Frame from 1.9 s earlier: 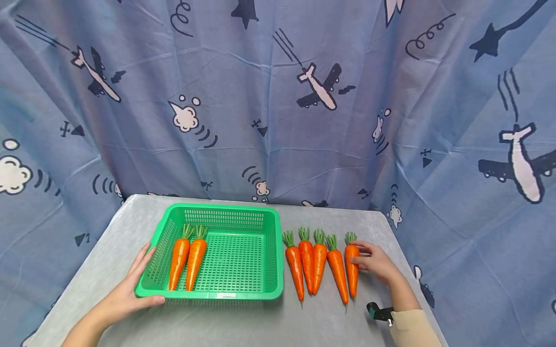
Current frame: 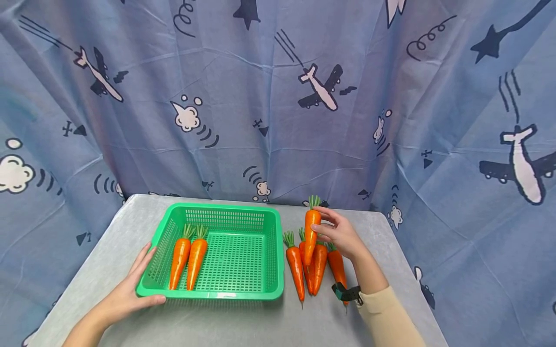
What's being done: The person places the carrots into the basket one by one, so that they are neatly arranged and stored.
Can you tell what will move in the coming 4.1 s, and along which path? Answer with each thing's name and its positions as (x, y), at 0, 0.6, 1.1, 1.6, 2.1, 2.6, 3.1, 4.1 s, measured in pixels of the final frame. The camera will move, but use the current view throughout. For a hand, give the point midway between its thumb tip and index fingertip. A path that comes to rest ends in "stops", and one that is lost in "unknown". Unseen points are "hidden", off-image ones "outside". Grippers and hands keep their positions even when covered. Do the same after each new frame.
orange carrot with green top: (311, 231) (293, 229) (279, 229) (261, 230) (249, 230) (234, 232) (220, 238) (210, 256)
right hand: (321, 216) (301, 214) (286, 213) (268, 215) (255, 215) (240, 217) (226, 226) (216, 242)

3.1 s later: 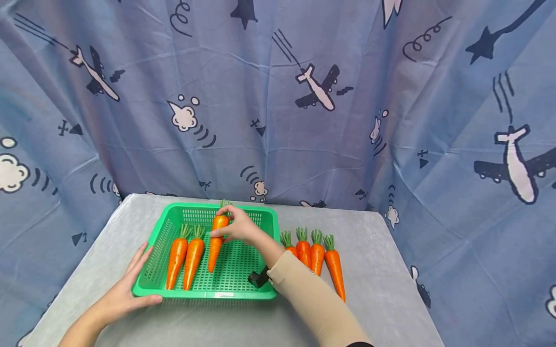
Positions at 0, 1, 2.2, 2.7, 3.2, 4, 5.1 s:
orange carrot with green top: (217, 238) (207, 256) (207, 262) stops
right hand: (223, 225) (213, 242) (216, 245) (222, 237) (232, 224) (260, 221) (322, 230)

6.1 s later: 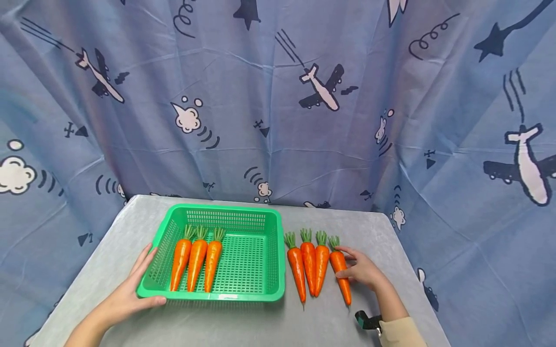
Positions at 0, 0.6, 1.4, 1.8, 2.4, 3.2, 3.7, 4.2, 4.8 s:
orange carrot with green top: (341, 272) (341, 262) (319, 237) (298, 227) (271, 224) (237, 234) (231, 246) (228, 256) (228, 263)
right hand: (344, 261) (347, 248) (327, 225) (306, 215) (276, 211) (241, 221) (234, 233) (231, 244) (229, 251)

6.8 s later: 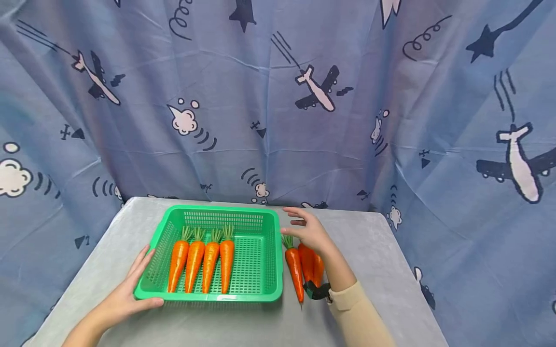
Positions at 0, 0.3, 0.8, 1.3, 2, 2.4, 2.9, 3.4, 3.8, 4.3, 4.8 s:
orange carrot with green top: (318, 269) (318, 269) (318, 269) (319, 267) (319, 255) (311, 243) (285, 234) (255, 233) (243, 242) (239, 252) (240, 259)
right hand: (291, 219) (309, 228) (326, 249) (324, 254) (327, 242) (319, 230) (291, 221) (262, 220) (250, 229) (245, 239) (246, 249)

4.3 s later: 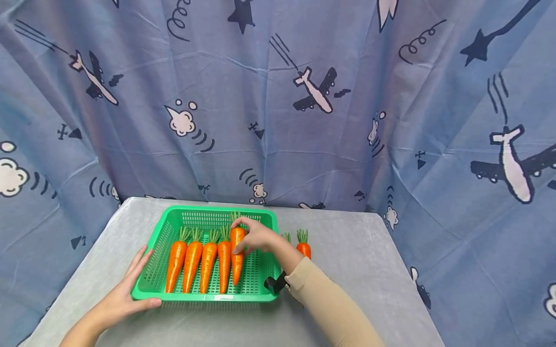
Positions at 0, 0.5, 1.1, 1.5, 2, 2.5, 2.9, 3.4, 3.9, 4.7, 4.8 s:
orange carrot with green top: (237, 252) (238, 260) (239, 264) stops
orange carrot with green top: (304, 251) (304, 251) (304, 251) (304, 251) (304, 251) (304, 251) (304, 251) (304, 251) (308, 264) (304, 250) (301, 248)
right hand: (243, 239) (244, 249) (244, 254) (244, 252) (247, 236) (268, 226) (294, 229) (313, 244) (312, 251) (310, 235) (307, 233)

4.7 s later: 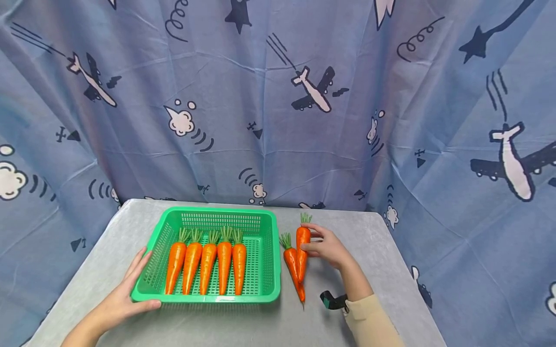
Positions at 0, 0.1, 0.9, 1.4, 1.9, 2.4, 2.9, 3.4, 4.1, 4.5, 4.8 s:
orange carrot with green top: (302, 251) (299, 249) (268, 249) (254, 265) stops
orange carrot with green top: (293, 269) (293, 269) (293, 269) (293, 269) (293, 269) (293, 269) (293, 269) (296, 272) (294, 264) (297, 248) (292, 238)
right hand: (309, 235) (307, 233) (275, 232) (272, 238) (275, 236) (289, 232) (299, 244) (299, 257) (300, 248) (305, 231) (299, 222)

